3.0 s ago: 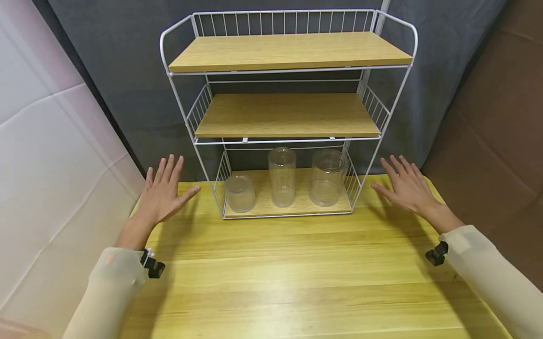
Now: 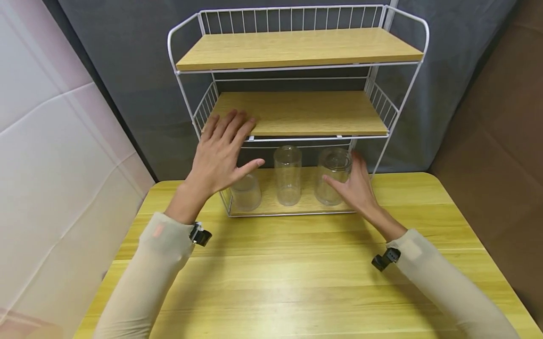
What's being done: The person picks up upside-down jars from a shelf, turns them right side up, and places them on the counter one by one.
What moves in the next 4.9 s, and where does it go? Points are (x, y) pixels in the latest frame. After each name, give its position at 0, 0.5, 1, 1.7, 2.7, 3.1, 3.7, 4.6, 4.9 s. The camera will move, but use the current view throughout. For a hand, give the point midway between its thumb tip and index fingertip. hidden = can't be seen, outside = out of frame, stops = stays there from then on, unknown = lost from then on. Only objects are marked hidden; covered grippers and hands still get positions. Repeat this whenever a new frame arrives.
large wide clear plastic jar: (333, 176) (332, 175) (332, 176) (328, 186) (315, 194) (309, 188) (302, 190) (271, 200) (255, 206)
left hand: (248, 140) (248, 142) (248, 142) (247, 141) (272, 191) (278, 201) (267, 197) (239, 198) (231, 202)
right hand: (326, 162) (322, 158) (319, 160) (314, 173) (324, 177) (331, 171) (322, 178) (321, 171) (324, 153)

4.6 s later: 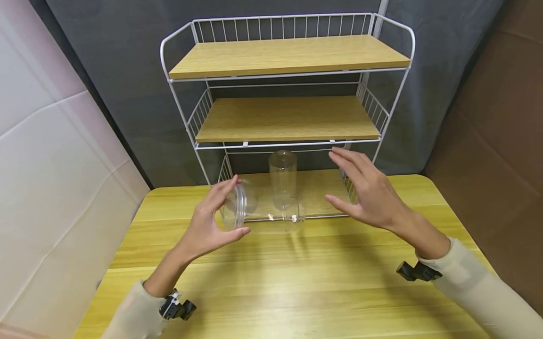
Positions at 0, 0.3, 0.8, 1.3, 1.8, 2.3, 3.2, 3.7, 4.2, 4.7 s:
large wide clear plastic jar: (266, 204) (250, 211) (228, 220) (209, 231) (196, 235) (190, 237) (186, 235) stops
left hand: (233, 204) (226, 208) (211, 210) (196, 216) (187, 221) (184, 222) (206, 205) (234, 188) (252, 173) (264, 165)
right hand: (314, 174) (316, 157) (312, 146) stops

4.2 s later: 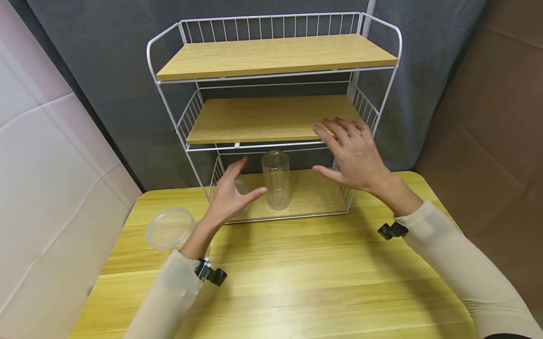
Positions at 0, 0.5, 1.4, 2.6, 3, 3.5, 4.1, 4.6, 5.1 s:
tall narrow clear plastic jar: (277, 180) (277, 180) (276, 180) (283, 189) (289, 195) (291, 191) (298, 186) (314, 181) (330, 190)
left hand: (245, 174) (256, 166) (264, 162) (261, 169) (256, 176) (245, 174) (244, 178) (239, 165) (228, 150)
right hand: (302, 147) (302, 146) (302, 147) (305, 148) (307, 157) (309, 190) (320, 190) (338, 176) (343, 177)

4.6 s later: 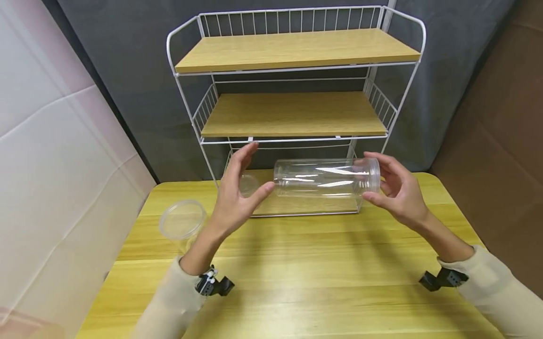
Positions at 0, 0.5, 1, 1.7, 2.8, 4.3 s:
tall narrow clear plastic jar: (327, 178) (343, 188) (359, 200) (379, 210) (383, 215) (385, 215)
left hand: (252, 160) (242, 144) (239, 148) (239, 150) (238, 149) (233, 140)
right hand: (351, 175) (356, 175) (357, 188) (364, 197) (367, 200) (263, 188)

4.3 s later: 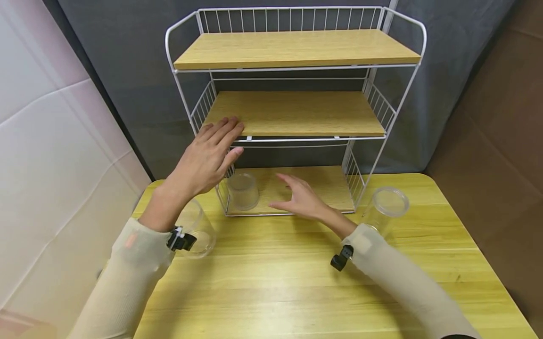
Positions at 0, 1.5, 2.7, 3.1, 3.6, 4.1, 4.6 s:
short clear plastic jar: (243, 191) (244, 191) (253, 198) (259, 204) (271, 204) (276, 196) (276, 195)
right hand: (261, 188) (232, 183) (242, 190) (249, 195) (265, 194) (278, 187) (284, 188)

